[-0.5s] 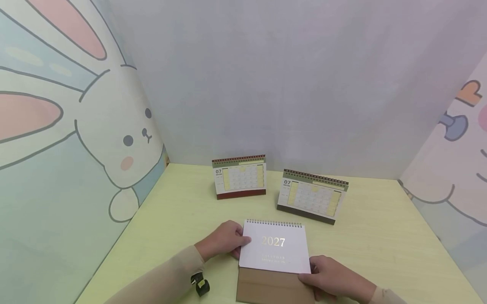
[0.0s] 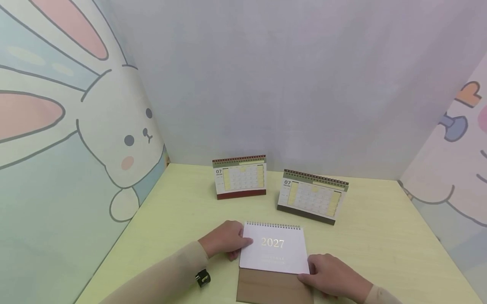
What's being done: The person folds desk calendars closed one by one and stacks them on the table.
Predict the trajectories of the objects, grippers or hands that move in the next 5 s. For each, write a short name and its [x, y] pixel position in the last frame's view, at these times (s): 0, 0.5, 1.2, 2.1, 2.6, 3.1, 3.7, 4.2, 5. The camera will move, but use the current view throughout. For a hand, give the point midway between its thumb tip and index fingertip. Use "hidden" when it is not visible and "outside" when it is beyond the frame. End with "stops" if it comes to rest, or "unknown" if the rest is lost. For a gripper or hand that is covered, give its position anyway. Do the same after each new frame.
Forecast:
left hand: [246, 248] [246, 248] [249, 235] [275, 246] [275, 251] unknown
right hand: [305, 282] [307, 283] [307, 268] [278, 257] [274, 263] stops

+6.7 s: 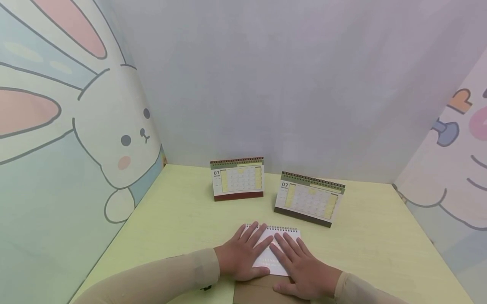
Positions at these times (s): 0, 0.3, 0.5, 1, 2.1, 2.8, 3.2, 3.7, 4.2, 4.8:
right hand: [271, 268] [271, 268] [271, 268] [274, 260] [296, 244] [297, 247] [295, 248] [297, 246] [300, 240] [303, 238]

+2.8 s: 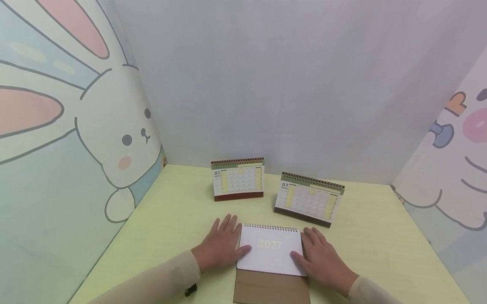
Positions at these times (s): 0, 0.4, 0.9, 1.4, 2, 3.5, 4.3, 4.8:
white 2027 desk calendar with tan base: [272, 264] [271, 264] [272, 262] [273, 259] [274, 258] [267, 251] [257, 249] [249, 249]
left hand: [246, 239] [247, 240] [246, 235] [245, 231] [245, 229] [237, 218] [229, 215] [221, 216]
right hand: [297, 247] [295, 248] [297, 245] [300, 240] [303, 238] [298, 230] [289, 228] [281, 228]

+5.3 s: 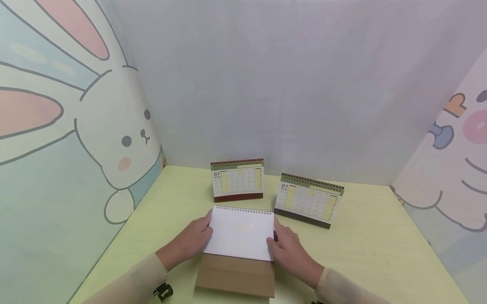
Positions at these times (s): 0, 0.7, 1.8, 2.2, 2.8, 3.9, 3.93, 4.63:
white 2027 desk calendar with tan base: [239, 250] [227, 252] [225, 255] stops
left hand: [211, 218] [200, 222] [201, 229] stops
right hand: [270, 228] [257, 232] [251, 241] [252, 243] stops

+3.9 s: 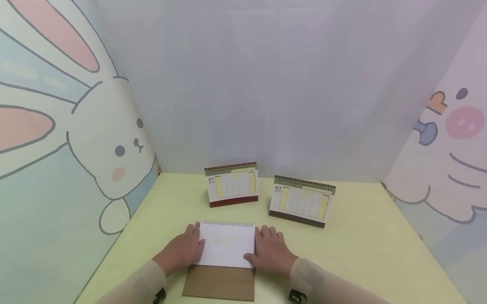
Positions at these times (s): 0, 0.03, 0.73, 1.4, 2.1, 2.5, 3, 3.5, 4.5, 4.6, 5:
left hand: [199, 236] [199, 236] [200, 235] [211, 219] [237, 206] [251, 204] [264, 196] [273, 190] [276, 187] [276, 186] unknown
right hand: [250, 246] [250, 246] [252, 246] [264, 233] [295, 221] [312, 222] [326, 217] [329, 205] [331, 199] [333, 198] [337, 194]

